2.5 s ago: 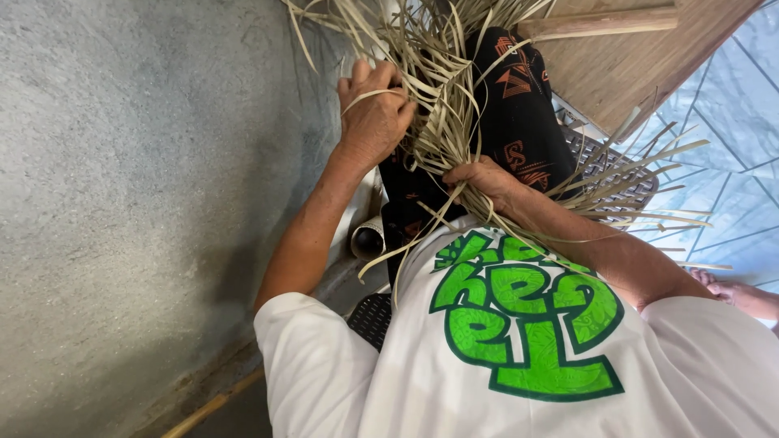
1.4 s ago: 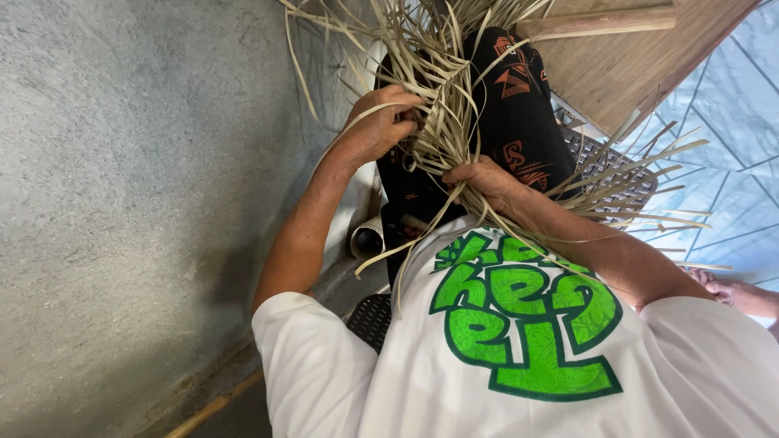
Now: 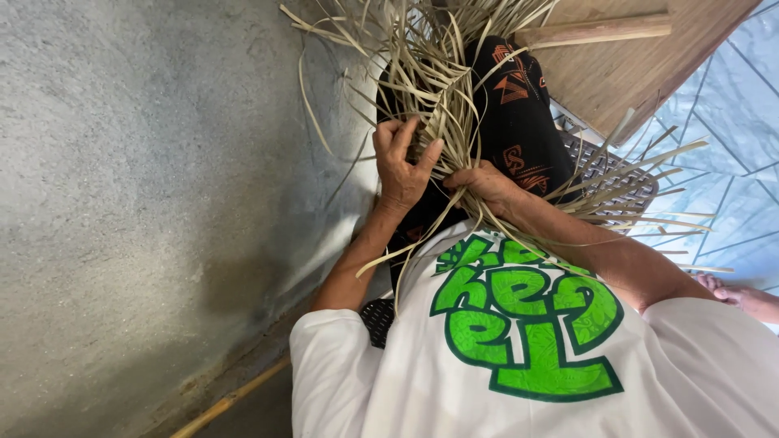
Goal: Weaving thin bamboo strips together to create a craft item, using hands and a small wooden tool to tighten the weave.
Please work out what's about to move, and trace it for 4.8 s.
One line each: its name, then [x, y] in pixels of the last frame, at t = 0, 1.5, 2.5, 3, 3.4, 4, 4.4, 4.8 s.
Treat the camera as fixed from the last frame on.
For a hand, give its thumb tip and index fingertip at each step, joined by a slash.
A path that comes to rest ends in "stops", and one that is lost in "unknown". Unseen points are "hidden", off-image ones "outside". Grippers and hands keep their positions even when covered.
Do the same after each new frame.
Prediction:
partly woven bamboo strip piece: [443, 119] [428, 125] [456, 91] [460, 98] stops
flat wooden tool: [593, 30] [593, 30] [586, 33] [541, 6] outside [412, 25] [410, 24] [395, 58]
thin pale bamboo strip: hidden hidden hidden hidden hidden hidden [559, 15] [623, 13]
left hand: [437, 139]/[419, 119] [373, 68]/[329, 66] [473, 108]/[474, 97] [534, 49]/outside [488, 56]/[497, 43] [449, 85]/[451, 79] [437, 68]/[447, 54] [435, 101]/[441, 97]
right hand: [445, 184]/[448, 178] [428, 177]/[429, 179] [579, 39]/[581, 27] [619, 4]/outside outside [512, 30]/[524, 32] [538, 35]/[537, 37] [616, 43]/[613, 51]

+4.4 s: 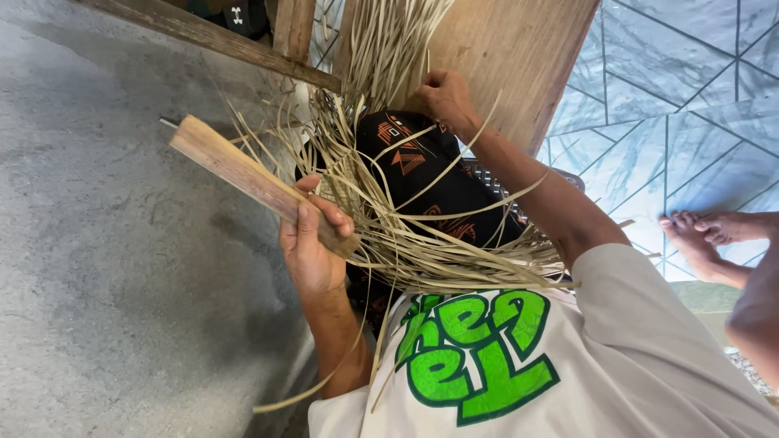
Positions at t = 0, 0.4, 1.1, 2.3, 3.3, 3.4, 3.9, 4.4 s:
flat wooden tool: [262, 183] [258, 226] [310, 255] [405, 235] [314, 165] [289, 171] [351, 348] [272, 267]
thin pale bamboo strip: [428, 67] [476, 60] [387, 268] hidden [421, 235] [414, 235] [408, 259] [377, 261]
left hand: [307, 204]/[315, 181] [317, 234]/[322, 225] [369, 262]/[371, 231] [434, 246]/[422, 229] [339, 161]/[335, 165] [311, 157]/[311, 170] [390, 279]/[389, 264] [306, 205]/[287, 206]
right hand: [418, 89]/[417, 92] [483, 86]/[483, 93] [395, 267]/[390, 273] [440, 245]/[447, 245] [477, 277]/[487, 291] [492, 278]/[497, 286] [428, 253]/[437, 264] [414, 291]/[419, 301]

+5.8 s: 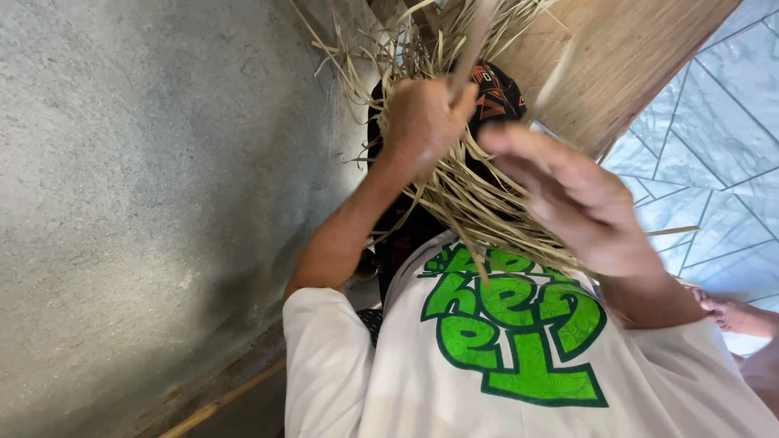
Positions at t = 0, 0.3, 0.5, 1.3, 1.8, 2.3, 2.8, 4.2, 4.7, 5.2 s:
flat wooden tool: [466, 63] [511, 83] [518, 96] [371, 40] [486, 195] [351, 61] [538, 112] [473, 75] [517, 108] [458, 66]
thin pale bamboo strip: [554, 79] [500, 167] [494, 161] [470, 139] [552, 203] [457, 132] hidden [474, 151] stops
left hand: [471, 88]/[461, 110] [506, 111]/[484, 127] [515, 121]/[496, 139] [387, 46]/[378, 67] [518, 173]/[521, 150] [384, 51]/[386, 65] [531, 149]/[503, 169] [467, 101]/[458, 112] [511, 140]/[495, 158] [459, 84]/[442, 98]
right hand: [548, 181]/[539, 134] [499, 150]/[498, 167] [493, 163]/[494, 175] [557, 190]/[557, 198] [521, 152]/[515, 171] [507, 179]/[507, 198] [502, 172]/[511, 178] [492, 158]/[488, 169] [494, 165]/[493, 178] [513, 185]/[510, 194]

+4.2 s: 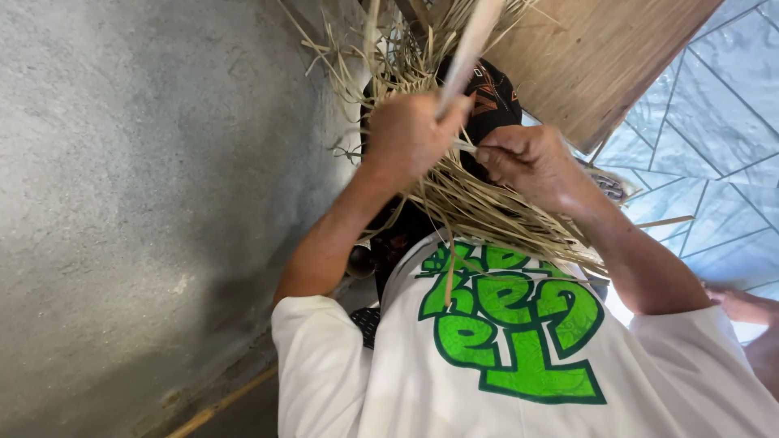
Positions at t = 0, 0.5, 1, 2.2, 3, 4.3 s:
flat wooden tool: [460, 71] [505, 103] [446, 62] [322, 30] [532, 100] [515, 65]
thin pale bamboo strip: [465, 147] [467, 149] [469, 151] [436, 98] [353, 79] [492, 143]
left hand: [456, 97]/[447, 109] [500, 136]/[485, 154] [448, 80]/[432, 94] [347, 21]/[339, 49] [526, 134]/[509, 140] [510, 90]/[486, 105]
right hand: [483, 154]/[480, 165] [485, 161]/[485, 174] [505, 181]/[502, 190] [525, 160]/[513, 170] [502, 163]/[511, 178] [504, 155]/[500, 170]

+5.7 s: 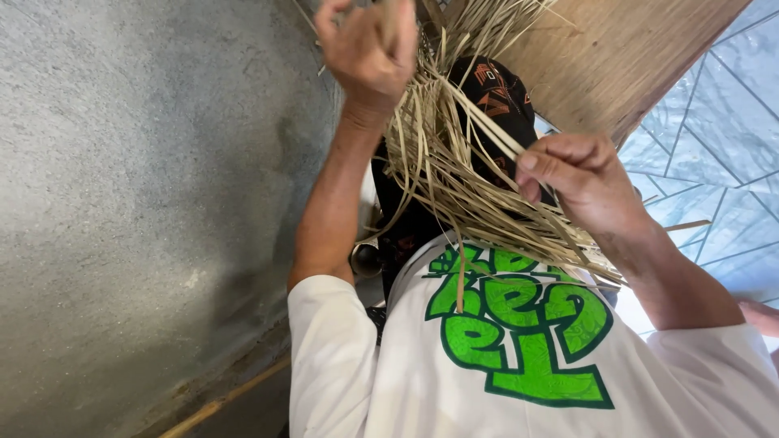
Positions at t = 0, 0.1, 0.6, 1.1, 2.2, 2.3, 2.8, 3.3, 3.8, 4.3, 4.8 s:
flat wooden tool: [389, 24] [355, 19] [548, 108] [446, 32] [463, 37] [436, 24] [304, 10] [478, 177] outside [544, 102] outside
thin pale bamboo strip: [477, 117] [468, 119] [480, 123] [489, 126] [477, 135] [467, 126] [488, 86] [508, 135] [465, 128] [469, 131] [473, 133]
left hand: [394, 13]/[394, 46] [372, 1]/[371, 37] [537, 136]/[522, 128] [453, 47]/[435, 64] [467, 56]/[445, 69] [449, 41]/[428, 56] [338, 2]/[361, 38] [491, 119]/[498, 115] outside [533, 121]/[510, 124] outside/[356, 25]
right hand: [523, 165]/[518, 178] [522, 172]/[520, 193] [512, 164]/[521, 183] [549, 166]/[545, 172] [497, 158]/[495, 173] [500, 159]/[499, 176] [544, 138]/[534, 156] [503, 137]/[505, 158] [515, 171]/[515, 192] [503, 155]/[508, 169] [527, 174]/[528, 197]

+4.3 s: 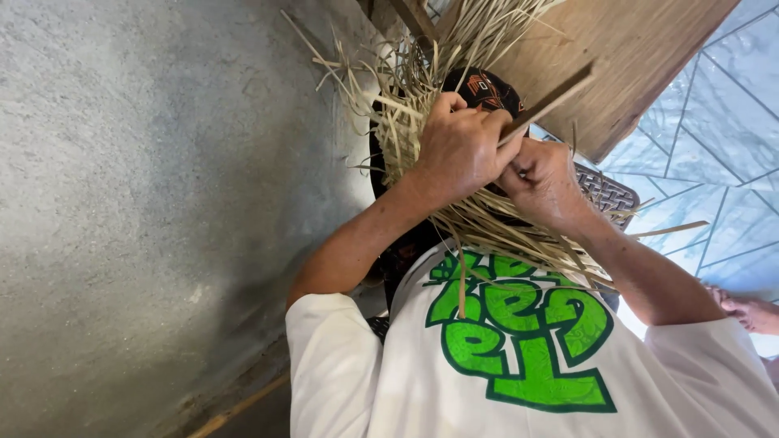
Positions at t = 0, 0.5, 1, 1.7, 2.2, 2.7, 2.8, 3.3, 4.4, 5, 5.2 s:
flat wooden tool: [533, 112] [330, 12] [516, 177] [311, 28] [524, 79] [337, 2] [347, 18] [478, 112] [469, 19] outside [563, 39]
thin pale bamboo strip: [461, 142] [466, 144] [467, 134] [468, 120] [495, 147] [480, 124] [485, 90] [499, 129] [499, 109] [684, 10] [659, 0]
left hand: [523, 131]/[502, 134] [348, 9]/[350, 44] [526, 161]/[517, 131] [337, 19]/[353, 54] [514, 96]/[491, 103] outside/[355, 18] [370, 1]/[379, 42] [490, 83]/[487, 71] [484, 23]/[468, 49] outside [579, 49]/[583, 25]
right hand: [496, 164]/[502, 177] [520, 181]/[522, 204] [513, 152]/[512, 151] [511, 167]/[513, 192] [499, 157]/[500, 180] [541, 177]/[535, 192] [542, 157]/[536, 175] [513, 156]/[509, 155] [538, 151]/[534, 168] [682, 77]/[666, 91] [665, 72]/[649, 85]

